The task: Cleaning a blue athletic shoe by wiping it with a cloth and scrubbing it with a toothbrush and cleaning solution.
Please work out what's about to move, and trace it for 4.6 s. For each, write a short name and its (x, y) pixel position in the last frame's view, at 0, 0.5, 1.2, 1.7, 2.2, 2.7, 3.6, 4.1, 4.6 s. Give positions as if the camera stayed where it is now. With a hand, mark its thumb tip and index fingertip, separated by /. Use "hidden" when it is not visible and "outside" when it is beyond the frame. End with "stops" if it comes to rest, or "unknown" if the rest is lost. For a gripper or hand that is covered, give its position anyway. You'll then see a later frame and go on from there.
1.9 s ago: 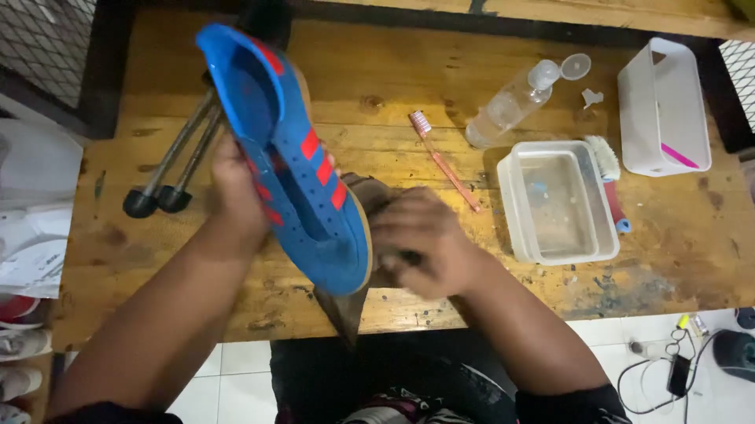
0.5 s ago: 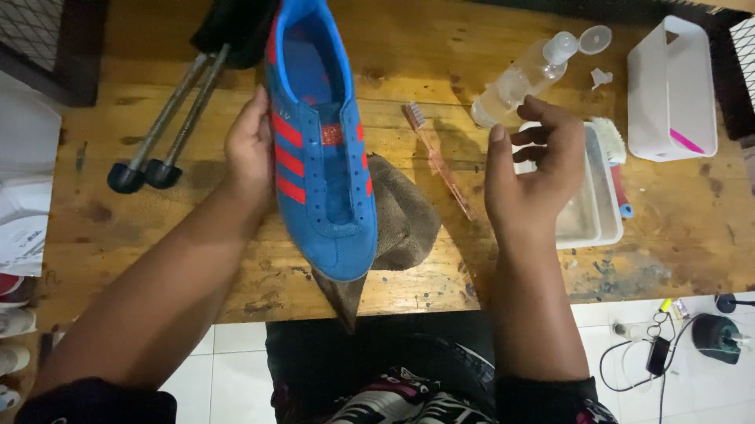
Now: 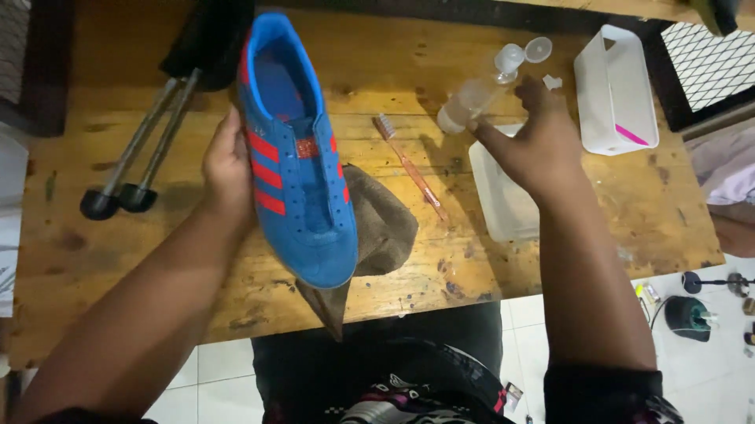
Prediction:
clear flip-top bottle: (475, 94) (467, 95) (428, 104) (419, 102) (421, 102) (424, 98) (456, 84) stops
left hand: (233, 110)/(270, 103) (232, 109)/(254, 125) (229, 108)/(247, 131) (228, 106)/(266, 107) (227, 105)/(268, 92) (227, 106)/(272, 101) (232, 101)/(264, 118) (232, 115)/(256, 104) (236, 107)/(267, 83)
right hand: (474, 122)/(507, 85) (459, 102)/(486, 73) (438, 125)/(418, 79) (446, 119)/(414, 80) (448, 119)/(416, 80) (433, 118)/(416, 71) (443, 96)/(471, 69) (424, 188)/(431, 170) (418, 186)/(424, 175)

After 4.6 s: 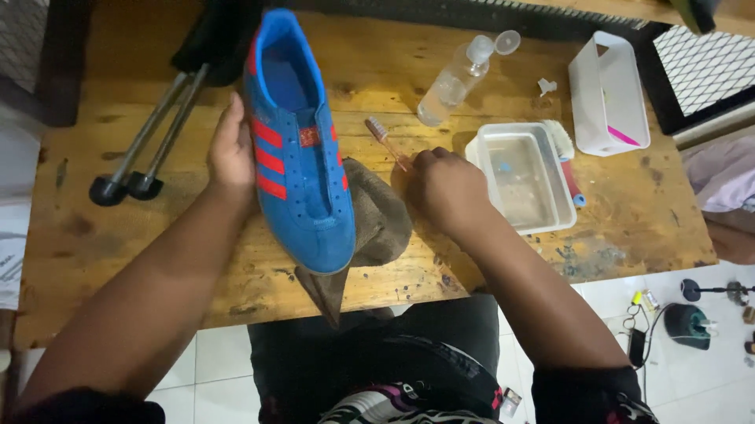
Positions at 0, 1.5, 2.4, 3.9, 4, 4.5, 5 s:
pink toothbrush: (403, 161) (567, 195) (549, 210) (415, 217) (400, 215) (394, 215) (393, 209)
left hand: (243, 99)/(272, 78) (228, 99)/(275, 101) (232, 103)/(265, 103) (233, 100)/(255, 106) (231, 99)/(256, 106) (230, 101)/(281, 104) (237, 100)/(298, 112)
right hand: (415, 182)/(421, 172) (585, 221)/(580, 203) (574, 232)/(567, 218) (437, 192)/(441, 212) (410, 177)/(442, 203) (406, 173)/(425, 191) (408, 168)/(427, 183)

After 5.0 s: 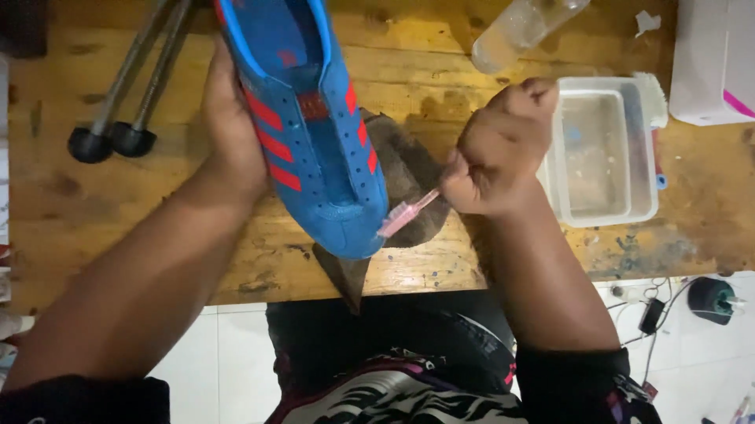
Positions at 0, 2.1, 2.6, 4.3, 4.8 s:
blue shoe with red stripes: (309, 124) (317, 138) stops
pink toothbrush: (431, 197) (409, 217) (424, 198) (387, 245) (397, 240)
left hand: (227, 38)/(316, 58) (245, 48)/(302, 53) (244, 48)/(301, 62) (250, 48)/(304, 65) (253, 41)/(306, 67)
right hand: (458, 147)/(479, 166) (440, 172)/(462, 191) (439, 167)/(469, 177) (435, 182)/(439, 195) (440, 183)/(457, 161)

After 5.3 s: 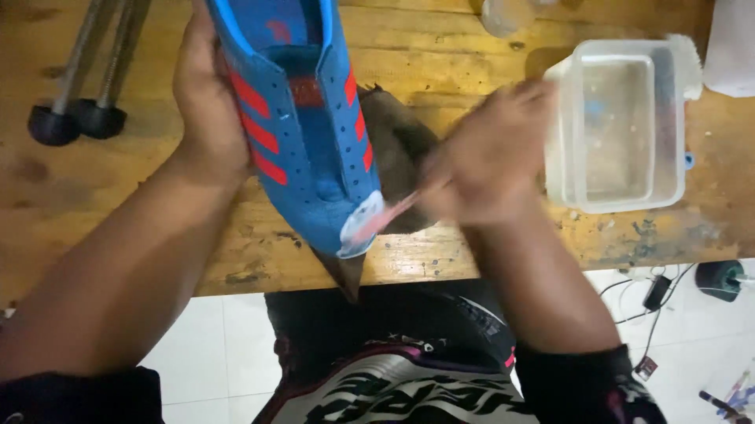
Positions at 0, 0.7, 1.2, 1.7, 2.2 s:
pink toothbrush: (407, 204) (413, 195) (393, 219) (381, 229) (388, 232)
right hand: (450, 147)/(466, 171) (423, 179)/(460, 162) (414, 181)/(440, 200) (397, 190)/(424, 202) (416, 192)/(446, 170)

